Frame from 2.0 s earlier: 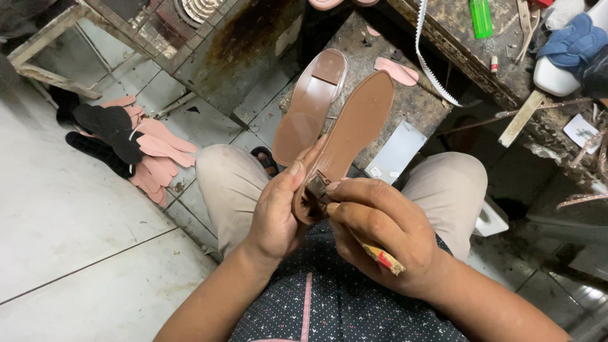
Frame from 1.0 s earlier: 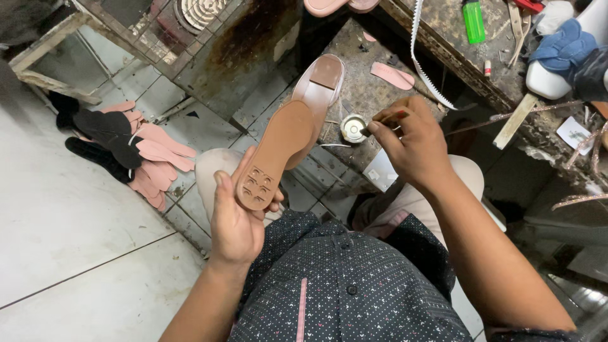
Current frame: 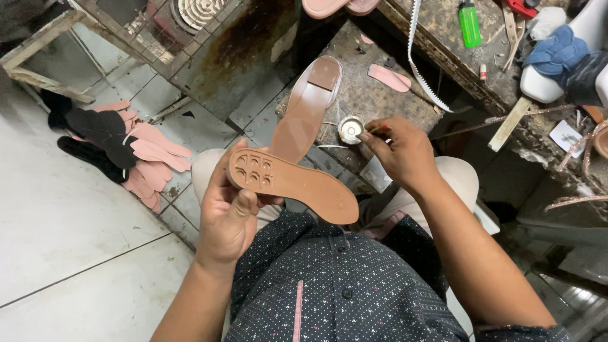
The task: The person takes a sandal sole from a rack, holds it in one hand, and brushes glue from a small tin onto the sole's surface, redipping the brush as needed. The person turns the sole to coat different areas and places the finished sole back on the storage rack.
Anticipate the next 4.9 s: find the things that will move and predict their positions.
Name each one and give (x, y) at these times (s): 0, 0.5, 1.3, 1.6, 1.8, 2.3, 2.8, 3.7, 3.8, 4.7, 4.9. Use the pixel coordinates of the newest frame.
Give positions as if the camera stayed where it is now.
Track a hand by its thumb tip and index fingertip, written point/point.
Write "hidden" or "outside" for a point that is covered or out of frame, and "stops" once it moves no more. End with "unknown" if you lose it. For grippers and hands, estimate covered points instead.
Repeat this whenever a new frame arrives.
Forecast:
brown sandal sole: (293, 183) (336, 194) (324, 194) (323, 194) (319, 189) (319, 187) (247, 217) (255, 242) (255, 243) (264, 230) (257, 226)
glue brush with red-tipped wooden handle: (378, 135) (393, 179) (364, 199) (362, 199) (358, 208) (359, 200) (366, 162) (344, 187) (339, 197) (371, 129) (369, 129)
left hand: (244, 196)/(242, 145) (291, 207)/(301, 152) (308, 213)/(313, 155) (309, 212)/(315, 151) (303, 206)/(313, 150) (300, 200)/(312, 147) (259, 134)/(299, 135) (277, 154)/(309, 146) (275, 155)/(307, 146) (266, 167)/(304, 172) (262, 164)/(298, 167)
right hand: (365, 138)/(371, 130) (380, 188)/(378, 173) (342, 203)/(343, 177) (340, 206)/(337, 182) (338, 218)/(333, 193) (340, 211)/(335, 190) (344, 172)/(345, 149) (325, 183)/(328, 166) (320, 193)/(323, 175) (359, 131)/(365, 124) (359, 134)/(364, 126)

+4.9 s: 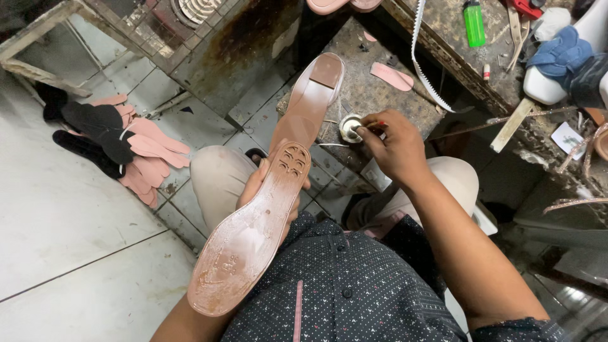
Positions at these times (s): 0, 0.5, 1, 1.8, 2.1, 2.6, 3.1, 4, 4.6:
brown sandal sole: (257, 224) (250, 223) (269, 233) (274, 238) (273, 239) (272, 241) (272, 241) (269, 231) (282, 217)
glue brush with red-tipped wooden handle: (371, 127) (380, 136) (379, 198) (362, 220) (372, 200) (369, 198) (376, 187) (339, 235) (375, 181)
left hand: (262, 161)/(298, 165) (261, 164)/(295, 157) (293, 160)/(327, 139) (293, 168)/(326, 144) (294, 169)/(326, 146) (295, 171)/(327, 150) (296, 173)/(326, 151) (285, 160)/(316, 144) (299, 149)/(330, 155)
right hand: (360, 133)/(365, 124) (370, 141)/(374, 131) (358, 206)/(359, 186) (344, 226)/(340, 199) (350, 199)/(352, 178) (350, 194)/(355, 176) (353, 182)/(363, 167) (322, 219)/(328, 205) (351, 182)/(358, 168)

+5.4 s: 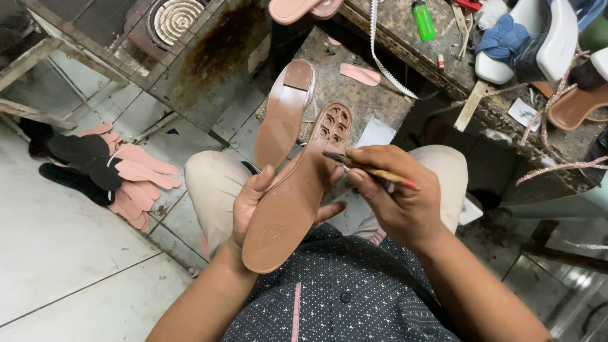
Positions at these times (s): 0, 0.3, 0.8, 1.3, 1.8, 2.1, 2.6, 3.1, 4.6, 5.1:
brown sandal sole: (298, 186) (295, 153) (250, 147) (250, 152) (259, 150) (255, 147) (292, 134) (299, 145) (307, 154) (305, 124)
glue brush with red-tipped wooden handle: (371, 170) (334, 187) (347, 124) (349, 127) (348, 121) (354, 131) (316, 189) (325, 174) (351, 200) (366, 182)
left hand: (267, 162)/(321, 148) (261, 137)/(311, 116) (206, 141)/(253, 108) (208, 152)/(252, 115) (221, 150)/(259, 116) (216, 150)/(254, 113) (257, 136)/(295, 102) (265, 144)/(302, 111) (268, 147)/(313, 116) (271, 117)/(311, 84)
right hand: (352, 178)/(353, 160) (320, 200)/(316, 186) (337, 127)/(343, 119) (341, 129)/(343, 121) (339, 124)/(345, 116) (344, 134)/(348, 124) (298, 201)/(303, 187) (304, 184)/(309, 173) (330, 205)/(330, 186) (349, 188)/(349, 171)

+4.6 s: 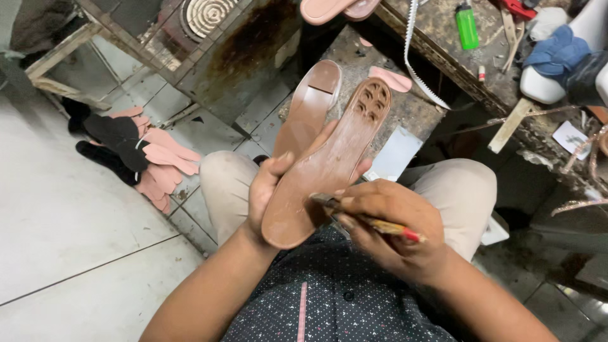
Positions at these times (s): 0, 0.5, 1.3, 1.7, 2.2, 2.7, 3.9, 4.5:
brown sandal sole: (328, 163) (329, 132) (313, 122) (313, 119) (311, 131) (315, 139) (321, 167) (319, 163)
glue brush with red-tipped wooden handle: (369, 219) (386, 201) (446, 163) (421, 167) (415, 169) (424, 167) (409, 168) (408, 170)
left hand: (288, 156)/(338, 124) (294, 124)/(338, 90) (287, 140)/(307, 81) (299, 158)/(305, 92) (254, 129)/(311, 88) (262, 132)/(319, 98) (183, 128)/(240, 94) (182, 130)/(232, 100)
right hand: (346, 221)/(348, 202) (368, 204)/(369, 187) (449, 160)/(443, 154) (427, 161)/(417, 156) (421, 164)/(411, 160) (428, 160)/(416, 154) (423, 149)/(396, 143) (403, 162)/(393, 139)

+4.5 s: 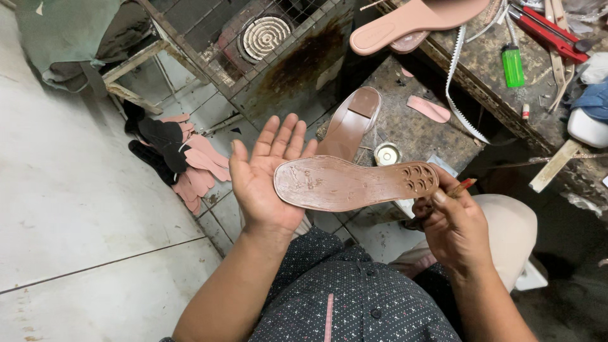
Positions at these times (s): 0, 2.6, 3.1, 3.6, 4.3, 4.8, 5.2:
brown sandal sole: (354, 184) outside outside hidden hidden hidden hidden
glue brush with red-tipped wooden handle: (443, 201) outside outside outside (593, 250) (424, 162) (408, 158)
brown sandal sole: (345, 133) (345, 133) (345, 133) (345, 133) (338, 141) (334, 149) (315, 171)
right hand: (439, 192)/(429, 169) outside outside outside (593, 255)/(588, 230) (415, 166)/(416, 158) (395, 158)/(400, 152)

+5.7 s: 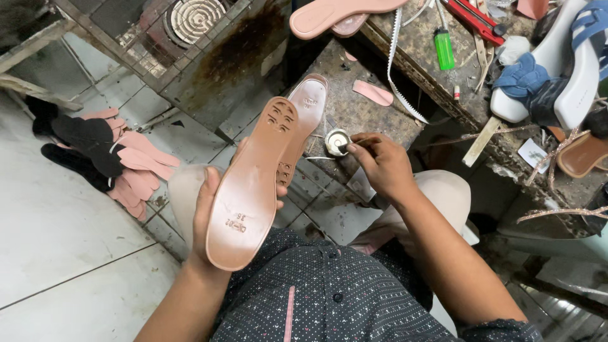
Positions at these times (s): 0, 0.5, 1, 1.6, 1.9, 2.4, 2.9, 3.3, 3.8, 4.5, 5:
glue brush with red-tipped wooden handle: (361, 145) (406, 180) (388, 197) (396, 191) (385, 199) (384, 195) (377, 185) (383, 195) (374, 207) (394, 181) (367, 218)
brown sandal sole: (253, 181) (288, 202) (296, 209) (299, 208) (301, 208) (304, 203) (320, 204) (330, 193) stops
left hand: (209, 170)/(255, 147) (248, 177)/(302, 169) (261, 184)/(313, 173) (266, 187)/(317, 173) (271, 190)/(318, 174) (274, 188)/(318, 171) (294, 194)/(325, 168) (292, 191)/(326, 161) (295, 193)/(322, 165) (297, 193)/(332, 166) (295, 188)/(322, 165)
right hand: (355, 148)/(356, 141) (394, 187)/(391, 169) (366, 196)/(369, 178) (375, 187)/(379, 170) (363, 197)/(368, 177) (361, 194)/(369, 177) (357, 182)/(367, 166) (357, 192)/(370, 176) (349, 202)/(362, 182) (371, 179)/(384, 162) (344, 216)/(355, 195)

